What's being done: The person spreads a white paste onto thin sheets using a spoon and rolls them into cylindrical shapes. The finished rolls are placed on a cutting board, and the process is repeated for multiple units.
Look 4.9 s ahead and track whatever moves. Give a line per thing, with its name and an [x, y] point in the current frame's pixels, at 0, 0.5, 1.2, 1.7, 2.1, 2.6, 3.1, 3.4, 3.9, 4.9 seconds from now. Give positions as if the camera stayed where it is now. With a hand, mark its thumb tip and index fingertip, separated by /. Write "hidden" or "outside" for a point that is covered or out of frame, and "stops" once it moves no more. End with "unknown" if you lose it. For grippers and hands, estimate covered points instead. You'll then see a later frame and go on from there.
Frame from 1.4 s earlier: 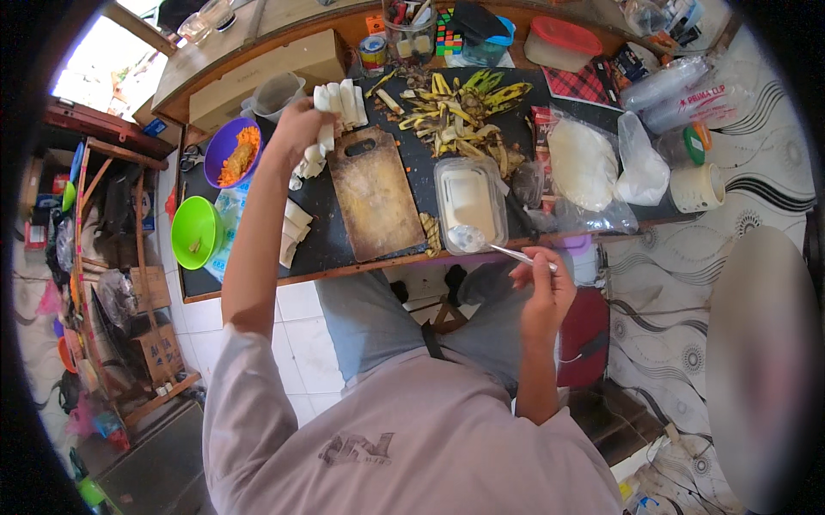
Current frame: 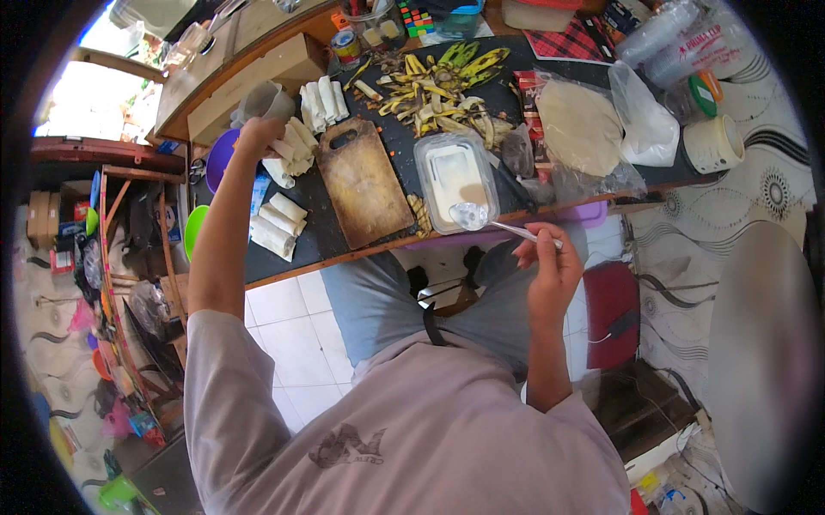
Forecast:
metal spoon: [503, 227] [502, 227] [494, 227] [493, 223] [508, 210] [506, 222] [506, 220] [512, 219] [504, 210] [490, 213]
white spring roll: [271, 232] [271, 232] [271, 232] [271, 232] [271, 232] [274, 232] [272, 230] [270, 228] [272, 229] [248, 228]
left hand: [279, 137]/[277, 137] [279, 124]/[270, 135] [276, 145]/[290, 129] [271, 137]/[277, 125] [250, 233]/[248, 244] [270, 225]/[264, 241] [275, 220]/[263, 236] [270, 218]/[261, 236] [272, 222]/[268, 232] [245, 228]/[254, 214]
right hand: [547, 233]/[531, 229] [547, 233]/[531, 230] [539, 232]/[523, 230] [541, 228]/[526, 225] [558, 221]/[543, 217] [556, 230]/[542, 226] [554, 227]/[537, 222] [558, 229]/[542, 224] [553, 215]/[537, 213] [521, 217]/[512, 213]

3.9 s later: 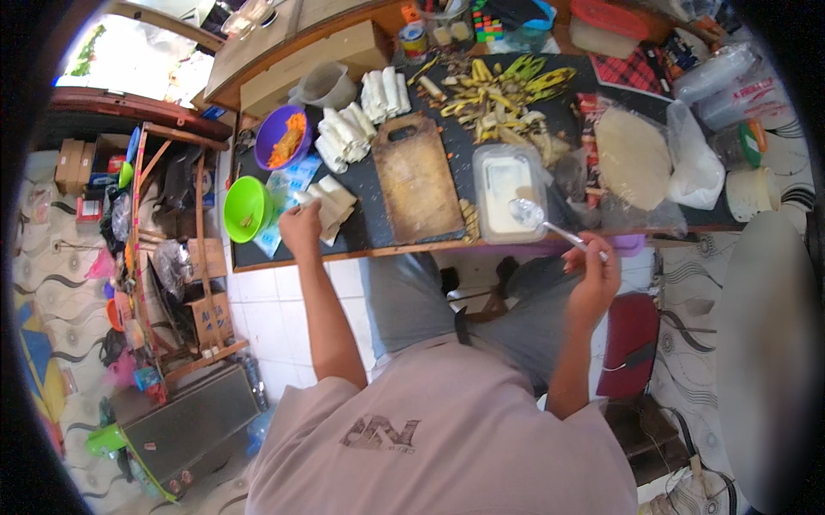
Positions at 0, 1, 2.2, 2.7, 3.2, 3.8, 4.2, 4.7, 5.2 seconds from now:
metal spoon: [553, 229] [537, 229] [545, 236] [527, 243] [532, 250] [520, 252] [524, 246] [517, 248] [500, 264]
white spring roll: [317, 207] [300, 203] [432, 231] [446, 229] [437, 233] [441, 236] [441, 239] [440, 242] [430, 244]
left hand: [318, 200]/[311, 210] [293, 202]/[303, 190] [431, 208]/[459, 203] [445, 201]/[470, 197] [437, 205]/[460, 202] [439, 211]/[463, 208] [443, 214]/[470, 211] [440, 215]/[467, 211] [425, 218]/[454, 213]
right hand: [598, 242]/[584, 237] [566, 237]/[557, 233] [608, 262]/[585, 250] [603, 265]/[575, 257] [597, 283]/[571, 269] [577, 287]/[556, 272] [575, 287]/[556, 271] [571, 287]/[553, 271] [555, 298]/[540, 286]

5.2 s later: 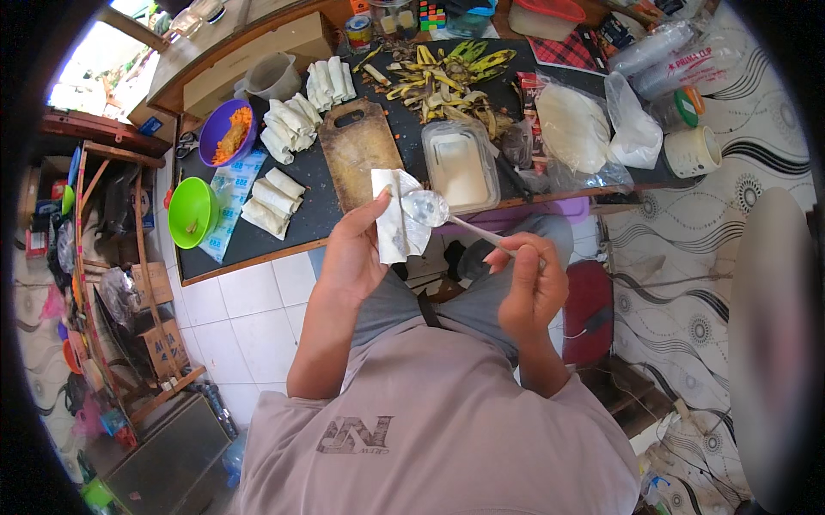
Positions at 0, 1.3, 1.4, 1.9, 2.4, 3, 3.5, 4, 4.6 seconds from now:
metal spoon: [465, 225] [452, 231] [459, 222] [452, 210] [443, 219] [460, 221] [459, 223] [499, 198] [484, 198]
white spring roll: [392, 216] [374, 215] [370, 213] [375, 220] [372, 220] [370, 221] [370, 222] [356, 215] [352, 211]
left hand: [382, 194]/[408, 188] [363, 190]/[394, 176] [359, 191]/[388, 177] [361, 201]/[386, 188] [355, 199]/[381, 187] [353, 200]/[382, 188] [351, 200]/[379, 188] [334, 193]/[370, 170] [319, 193]/[375, 169]
right hand: [526, 250]/[508, 241] [519, 259]/[500, 248] [519, 254]/[503, 243] [505, 239]/[491, 228] [508, 245]/[488, 237] [512, 258]/[495, 252] [521, 258]/[504, 250] [553, 231]/[535, 220] [530, 215]/[515, 210]

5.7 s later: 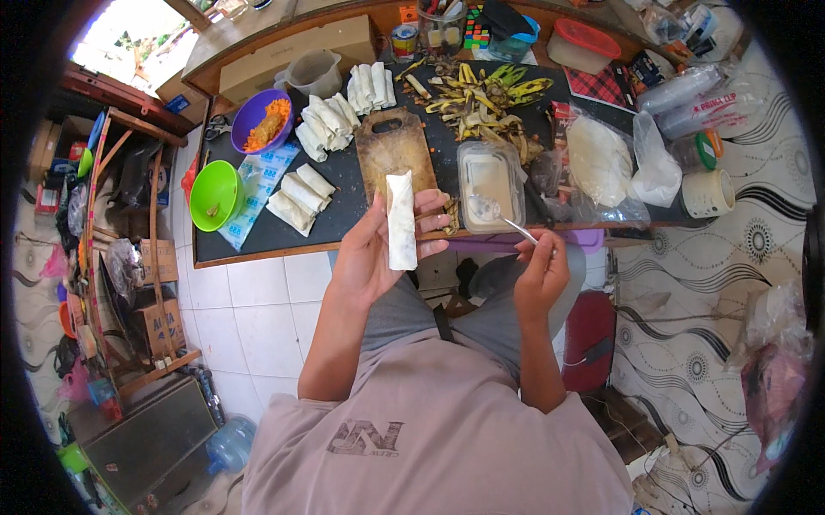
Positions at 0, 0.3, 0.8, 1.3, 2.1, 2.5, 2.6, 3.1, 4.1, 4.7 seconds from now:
white spring roll: [401, 221] [398, 211] [329, 160] [330, 101] [337, 110] [340, 110] [343, 109] stops
left hand: [386, 198]/[430, 188] [394, 191]/[420, 180] [330, 130]/[342, 140] [337, 95]/[335, 98] [334, 94]/[321, 99] [336, 99]/[318, 107] [338, 99]/[316, 105] [333, 101]/[316, 106] [324, 109]/[337, 90] [281, 248]/[280, 250]

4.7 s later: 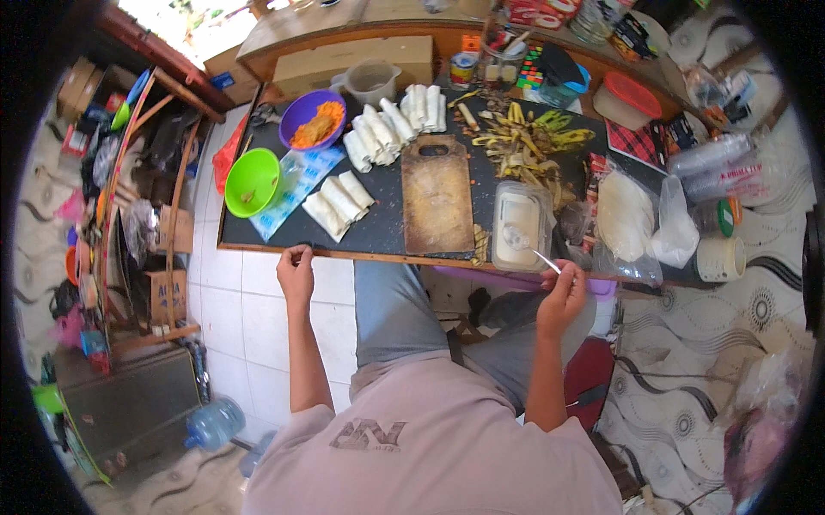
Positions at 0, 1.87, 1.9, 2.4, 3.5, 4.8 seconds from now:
metal spoon: [538, 254] [537, 264] [535, 266] [539, 267] [531, 276] [535, 287]
white spring roll: [325, 214] [322, 206] [325, 209] [412, 206] [452, 241] [452, 257]
left hand: [307, 247]/[305, 248] [312, 208]/[323, 199] [314, 210]/[328, 199] [407, 202]/[432, 202] [455, 232]/[467, 233] [449, 241]/[470, 236]
right hand: [571, 267]/[558, 264] [568, 275]/[555, 271] [567, 275]/[554, 272] [579, 283]/[563, 282] [581, 305]/[562, 301] [593, 328]/[574, 320]

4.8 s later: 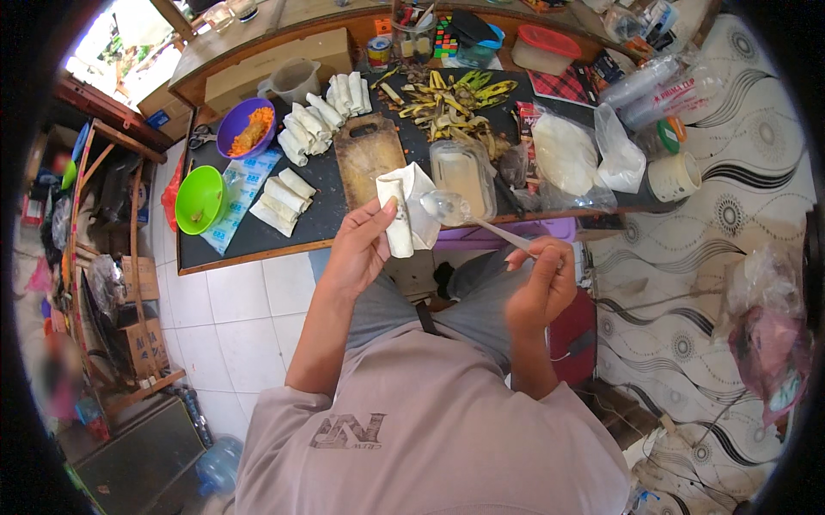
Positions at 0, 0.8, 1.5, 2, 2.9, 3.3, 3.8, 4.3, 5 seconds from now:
metal spoon: [483, 224] [466, 229] [494, 216] [500, 213] [466, 228] [462, 225] [448, 216] [487, 217] [486, 210]
white spring roll: [396, 215] [396, 214] [396, 206] [399, 217] [374, 217] [376, 215] [366, 216] [349, 221] [357, 222]
left hand: [390, 201]/[411, 194] [389, 193]/[411, 193] [391, 196]/[410, 189] [391, 208]/[416, 198] [362, 197]/[385, 195] [364, 198]/[388, 194] [354, 205]/[374, 188] [338, 210]/[354, 197] [348, 209]/[366, 199]
right hand: [554, 251]/[533, 248] [512, 290]/[506, 267] [566, 260]/[542, 240] [587, 244]/[560, 229] [541, 251]/[518, 240] [534, 245]/[515, 235] [535, 236]/[509, 229] [510, 217]/[504, 212] [526, 222]/[510, 219]

